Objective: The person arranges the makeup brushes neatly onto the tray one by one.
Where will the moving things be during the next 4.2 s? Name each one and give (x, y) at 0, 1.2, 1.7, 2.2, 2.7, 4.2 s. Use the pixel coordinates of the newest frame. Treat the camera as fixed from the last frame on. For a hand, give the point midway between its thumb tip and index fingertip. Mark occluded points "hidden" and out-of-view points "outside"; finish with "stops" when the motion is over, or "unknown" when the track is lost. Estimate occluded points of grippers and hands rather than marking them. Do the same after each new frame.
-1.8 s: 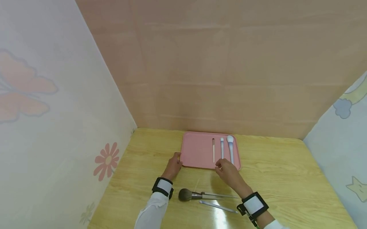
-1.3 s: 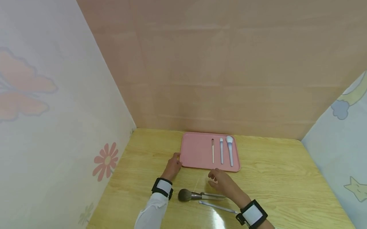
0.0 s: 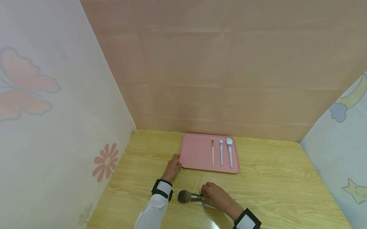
large brown-bristled powder brush: (198, 197) (198, 198) (198, 198) (200, 196) (202, 193) (205, 178)
right hand: (205, 200) (206, 202) (205, 203) (205, 203) (209, 199) (213, 185)

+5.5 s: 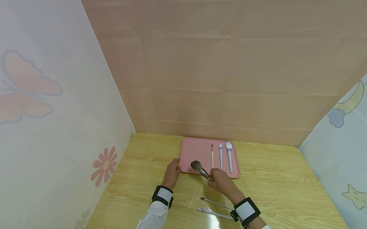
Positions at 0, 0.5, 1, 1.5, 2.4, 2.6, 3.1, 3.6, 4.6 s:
large brown-bristled powder brush: (206, 175) (206, 173) (205, 170) (206, 166) (206, 161) (206, 159) (204, 157) stops
right hand: (213, 183) (212, 181) (209, 177) (210, 172) (209, 167) (208, 166) (208, 164) (206, 163) (207, 160)

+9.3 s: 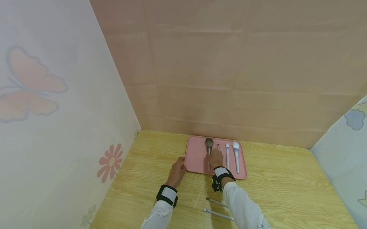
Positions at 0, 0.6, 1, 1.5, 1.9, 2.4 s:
right hand: (212, 158) (212, 158) (212, 159) (212, 157) (214, 158) (218, 163)

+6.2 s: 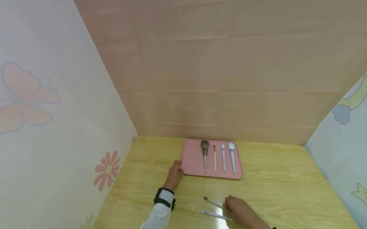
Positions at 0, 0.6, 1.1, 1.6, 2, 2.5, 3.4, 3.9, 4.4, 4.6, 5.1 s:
long thin brush with brown tip: (222, 207) (221, 204) (220, 201) (218, 197) (218, 194) (216, 189) (211, 181) (209, 177) (207, 174) (206, 172) (203, 168)
right hand: (229, 214) (229, 211) (227, 209) (224, 205) (223, 201) (221, 194) (215, 186) (213, 182) (211, 178) (209, 176) (207, 174)

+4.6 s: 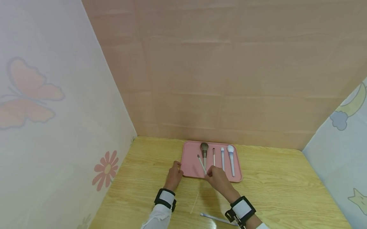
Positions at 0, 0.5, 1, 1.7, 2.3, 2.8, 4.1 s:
long thin brush with brown tip: (206, 174) (203, 170) (201, 166) (199, 162) (199, 159) (198, 157) (195, 157)
right hand: (209, 178) (207, 176) (203, 171) (201, 167) (201, 165) (201, 163) (199, 161)

